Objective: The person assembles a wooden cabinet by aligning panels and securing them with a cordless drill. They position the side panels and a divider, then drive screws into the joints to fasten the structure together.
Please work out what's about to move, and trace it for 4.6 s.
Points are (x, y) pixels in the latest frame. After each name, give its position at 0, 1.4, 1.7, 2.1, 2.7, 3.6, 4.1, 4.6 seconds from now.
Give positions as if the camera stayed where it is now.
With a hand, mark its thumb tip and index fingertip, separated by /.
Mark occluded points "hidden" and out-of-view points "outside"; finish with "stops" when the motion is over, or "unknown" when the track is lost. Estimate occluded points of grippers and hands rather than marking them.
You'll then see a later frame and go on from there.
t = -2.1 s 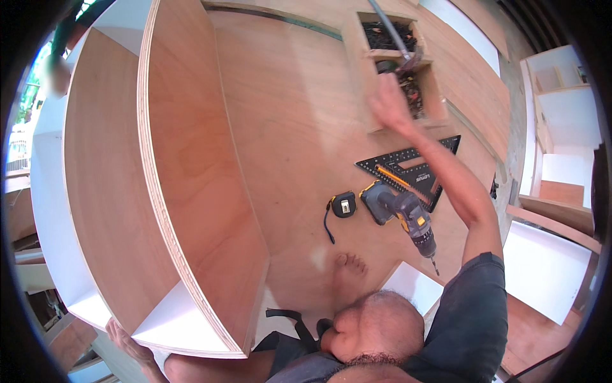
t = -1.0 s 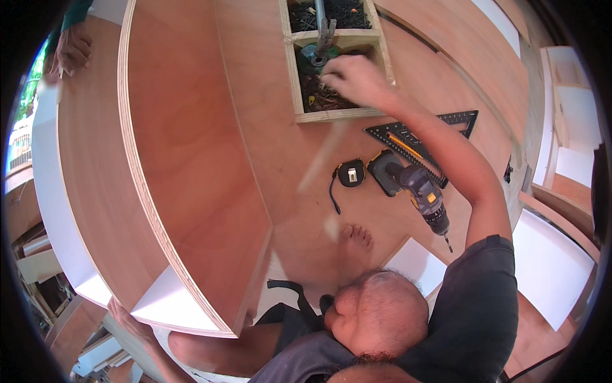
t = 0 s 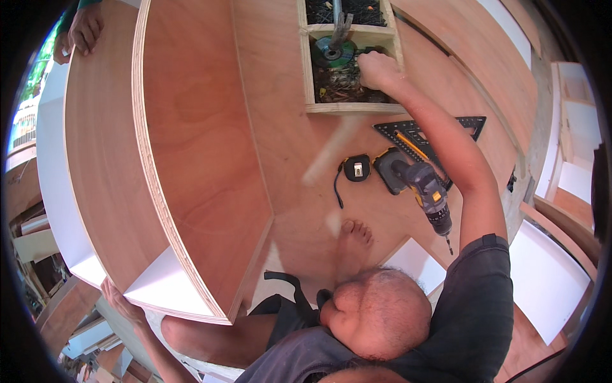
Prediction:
grey and yellow cordless drill: (421, 185) (421, 185) (421, 185) (419, 179) (252, 330) (204, 325) (198, 338) (201, 330)
black screw: hidden hidden hidden hidden hidden (171, 283) (159, 270) (158, 271)
left hand: (114, 288)/(113, 274) (118, 274)/(123, 268) (115, 273)/(111, 256) (141, 296)/(130, 295) (265, 303)/(250, 288) (224, 320)/(206, 298) (217, 330)/(190, 317) (218, 323)/(192, 311)
right hand: (366, 76)/(368, 69) (423, 110)/(417, 99) (461, 143)/(462, 134) (434, 165)/(456, 141) (315, 298)/(276, 279) (166, 288)/(166, 275) (151, 271)/(154, 265) (149, 272)/(152, 265)

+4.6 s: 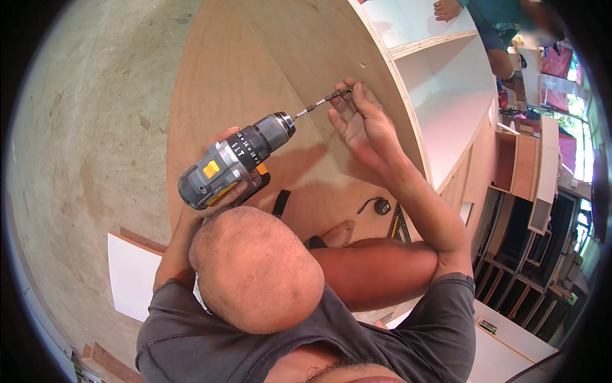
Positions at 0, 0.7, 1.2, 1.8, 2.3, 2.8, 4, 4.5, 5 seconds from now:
grey and yellow cordless drill: (232, 163) (234, 149) (229, 145) (228, 144) (228, 145) (224, 151) (224, 179) (225, 179) (229, 173)
black screw: (345, 91) (353, 73) (353, 73) (353, 73) (351, 71) (344, 75) (348, 93) stops
left hand: (247, 182)/(230, 132) (248, 170)/(230, 116) (242, 164)/(230, 111) (241, 163)/(227, 110) (242, 163)/(225, 109) (237, 170)/(220, 119) (225, 181)/(222, 144) (242, 189)/(222, 141) (243, 181)/(229, 137)
right hand: (360, 85)/(346, 81) (354, 74)/(337, 72) (353, 75)/(335, 73) (353, 76)/(334, 74) (351, 75)/(329, 72) (412, 77)/(406, 60) (380, 77)/(379, 65) stops

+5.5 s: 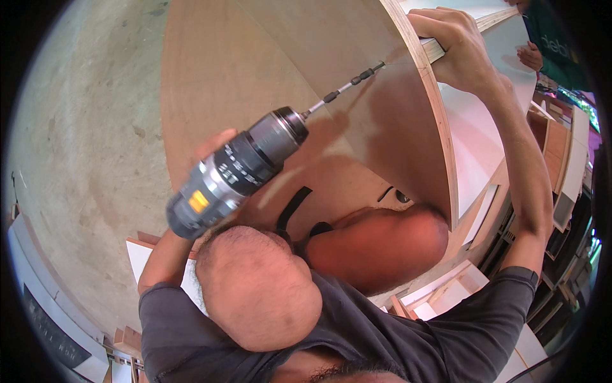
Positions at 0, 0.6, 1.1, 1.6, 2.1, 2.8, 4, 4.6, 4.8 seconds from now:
grey and yellow cordless drill: (235, 173) (246, 161) (235, 163) (237, 150) (200, 165) (212, 181) (220, 182) stops
black screw: (379, 66) hidden hidden hidden hidden hidden (357, 77) stops
left hand: (254, 184)/(219, 127) (262, 182)/(235, 115) (255, 182)/(241, 131) (252, 176)/(252, 148) (201, 191)/(203, 141) (208, 157)/(205, 148) (223, 187)/(204, 166) (227, 186)/(209, 167) (228, 186)/(212, 171)
right hand: (411, 53)/(413, 40) (411, 50)/(412, 43) (409, 49)/(415, 44) (404, 55)/(411, 40) (407, 55)/(416, 45) (397, 60)/(410, 51) (413, 60)/(411, 45) stops

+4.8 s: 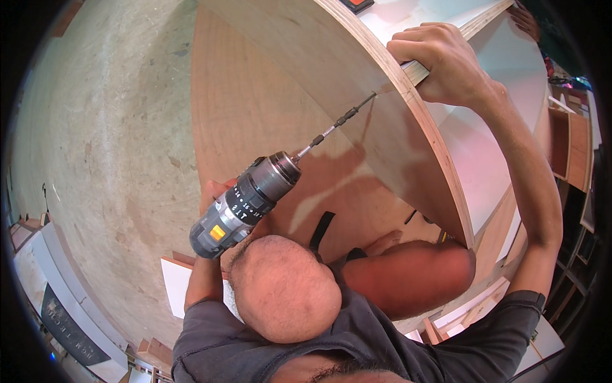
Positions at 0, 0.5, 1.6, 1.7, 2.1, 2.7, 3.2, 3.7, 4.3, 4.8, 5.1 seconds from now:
grey and yellow cordless drill: (244, 205) (248, 203) (242, 212) (241, 214) (250, 206) (258, 190) (252, 188) (229, 188) (149, 236) hidden (530, 9)
left hand: (253, 212)/(239, 198) (254, 215)/(242, 199) (225, 211)/(242, 180) (240, 203)/(218, 175) (262, 201)/(249, 180) (279, 199)/(261, 169) (269, 196)/(257, 172) (254, 195)/(243, 178) (145, 240)/(100, 171) unknown
right hand: (405, 77)/(398, 63) (407, 78)/(400, 63) (406, 78)/(400, 63) (405, 74)/(413, 70) (403, 73)/(409, 75) (403, 74)/(410, 75) (399, 74)/(404, 70) (398, 63)/(384, 30) (483, 167)/(486, 152) (481, 159)/(481, 155) (470, 142)/(471, 130)

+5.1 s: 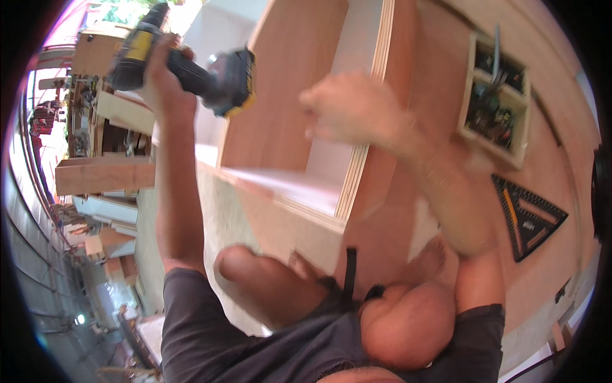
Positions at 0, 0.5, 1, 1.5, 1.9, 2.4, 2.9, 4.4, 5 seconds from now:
grey and yellow cordless drill: (177, 67) (211, 7) (222, 11) hidden hidden hidden hidden hidden hidden
left hand: (167, 37)/(165, 35) outside outside (246, 36)/(228, 29) (275, 78)/(263, 70) (276, 74)/(267, 68) (278, 73)/(269, 64) (284, 77)/(269, 64) (283, 78)/(268, 67)
right hand: (319, 127)/(321, 113) (325, 128)/(330, 114) (324, 128)/(330, 112) (328, 126)/(334, 112) (349, 127)/(356, 112) (355, 24)/(362, 10) (399, 14)/outside (405, 29)/(419, 2) (404, 33)/(424, 5)

